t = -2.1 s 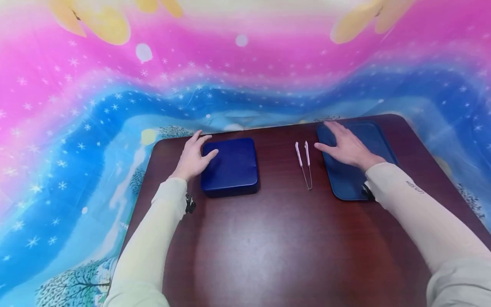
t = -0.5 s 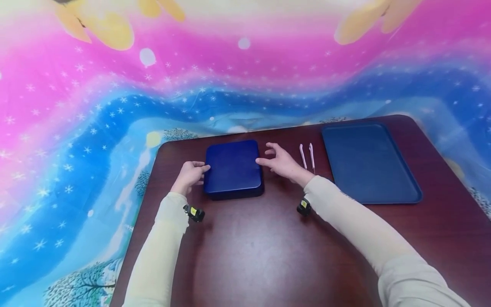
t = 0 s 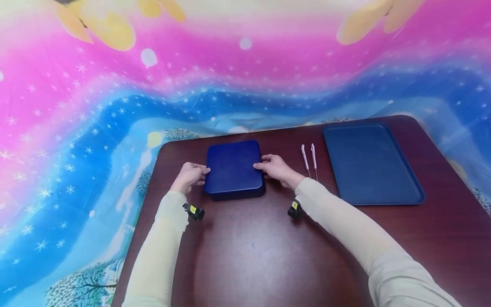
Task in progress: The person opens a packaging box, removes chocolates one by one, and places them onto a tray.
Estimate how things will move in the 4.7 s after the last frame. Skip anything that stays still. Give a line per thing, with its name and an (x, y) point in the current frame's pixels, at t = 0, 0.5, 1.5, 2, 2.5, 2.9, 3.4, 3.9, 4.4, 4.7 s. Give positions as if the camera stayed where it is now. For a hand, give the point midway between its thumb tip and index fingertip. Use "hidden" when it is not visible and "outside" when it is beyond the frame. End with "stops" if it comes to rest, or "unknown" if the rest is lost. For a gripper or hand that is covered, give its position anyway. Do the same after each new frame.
dark blue square tin lid: (234, 167) (235, 167) (250, 173) (256, 179) (261, 186) (267, 190) (271, 194) stops
blue square tin box with chocolates: (236, 195) (236, 195) (253, 203) (259, 209) (265, 216) (270, 220) (275, 223) stops
left hand: (211, 169) (211, 170) (225, 177) (230, 182) (235, 189) (239, 193) (243, 197) stops
right hand: (260, 161) (260, 160) (278, 166) (285, 173) (291, 179) (296, 183) (302, 186) stops

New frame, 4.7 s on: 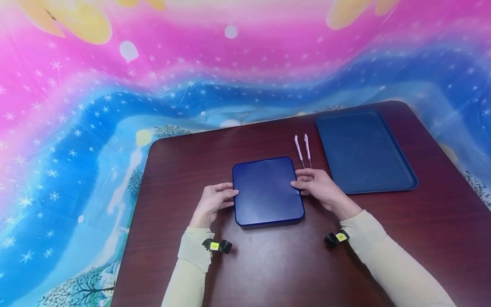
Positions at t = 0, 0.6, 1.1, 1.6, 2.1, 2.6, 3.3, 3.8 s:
dark blue square tin lid: (267, 190) (267, 189) (267, 190) (268, 189) (267, 185) (266, 180) (267, 177) (265, 170)
left hand: (238, 189) (238, 190) (238, 190) (238, 188) (236, 183) (231, 183) (231, 179) (229, 172)
right hand: (296, 178) (296, 176) (297, 177) (298, 175) (297, 172) (300, 170) (302, 168) (302, 160)

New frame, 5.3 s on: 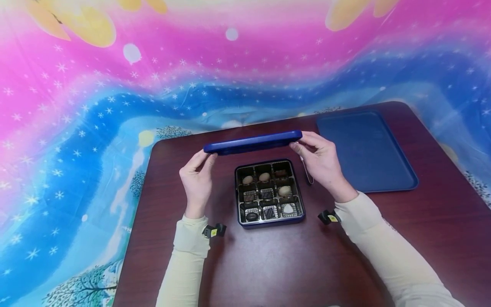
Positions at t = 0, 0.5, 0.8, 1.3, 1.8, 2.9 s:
dark blue square tin lid: (252, 142) (249, 139) (248, 139) (248, 142) (247, 147) (236, 125)
left hand: (217, 150) (213, 150) (214, 150) (215, 152) (215, 154) (207, 130)
right hand: (292, 140) (292, 137) (294, 138) (290, 139) (286, 143) (272, 119)

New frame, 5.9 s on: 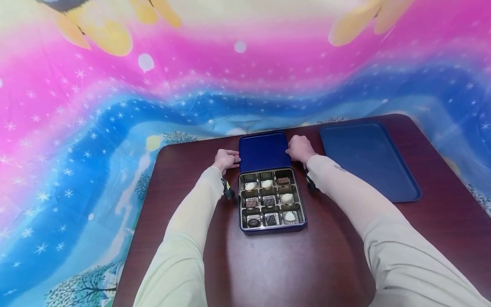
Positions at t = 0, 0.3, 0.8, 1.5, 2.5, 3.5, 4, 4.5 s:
pink-tipped metal tongs: (307, 166) (307, 166) (307, 166) (307, 166) (307, 166) (307, 163) (310, 157) (307, 153)
left hand: (242, 156) (242, 156) (242, 155) (236, 183) (241, 196) stops
right hand: (291, 154) (291, 155) (292, 156) (319, 161) (317, 176) (317, 181) (319, 174) (317, 165)

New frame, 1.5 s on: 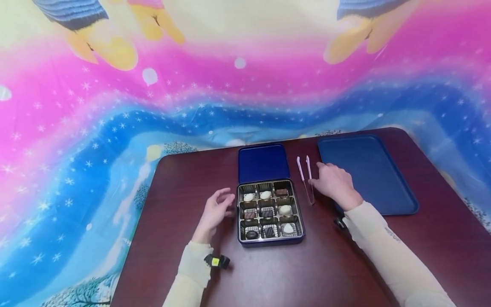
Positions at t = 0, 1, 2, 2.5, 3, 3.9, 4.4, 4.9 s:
pink-tipped metal tongs: (306, 178) (306, 178) (305, 174) (307, 168) (305, 164) (300, 167) (284, 175) (277, 181)
left hand: (235, 192) (239, 206) stops
right hand: (316, 172) (315, 187) (315, 191) (317, 184) (315, 176) (308, 171) (295, 179) (289, 185)

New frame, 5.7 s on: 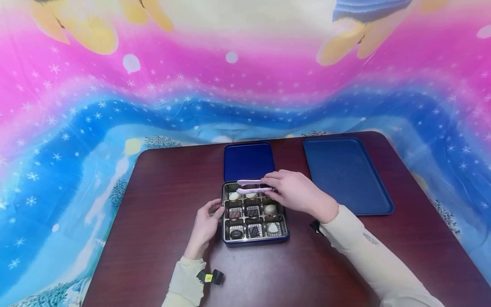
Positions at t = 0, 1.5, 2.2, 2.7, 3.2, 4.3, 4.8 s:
blue square tin box with chocolates: (255, 211) (258, 212) (265, 213) stops
pink-tipped metal tongs: (257, 186) (240, 192) (242, 194) (241, 198) (242, 195) (273, 160) (311, 134)
oval white chocolate: (234, 196) (234, 196) (243, 198) (242, 198) (241, 197) (261, 163) (298, 136)
left hand: (225, 204) (228, 204) (235, 206) stops
right hand: (265, 189) (249, 190) (247, 194) (245, 192) (246, 194) (287, 160) (321, 135)

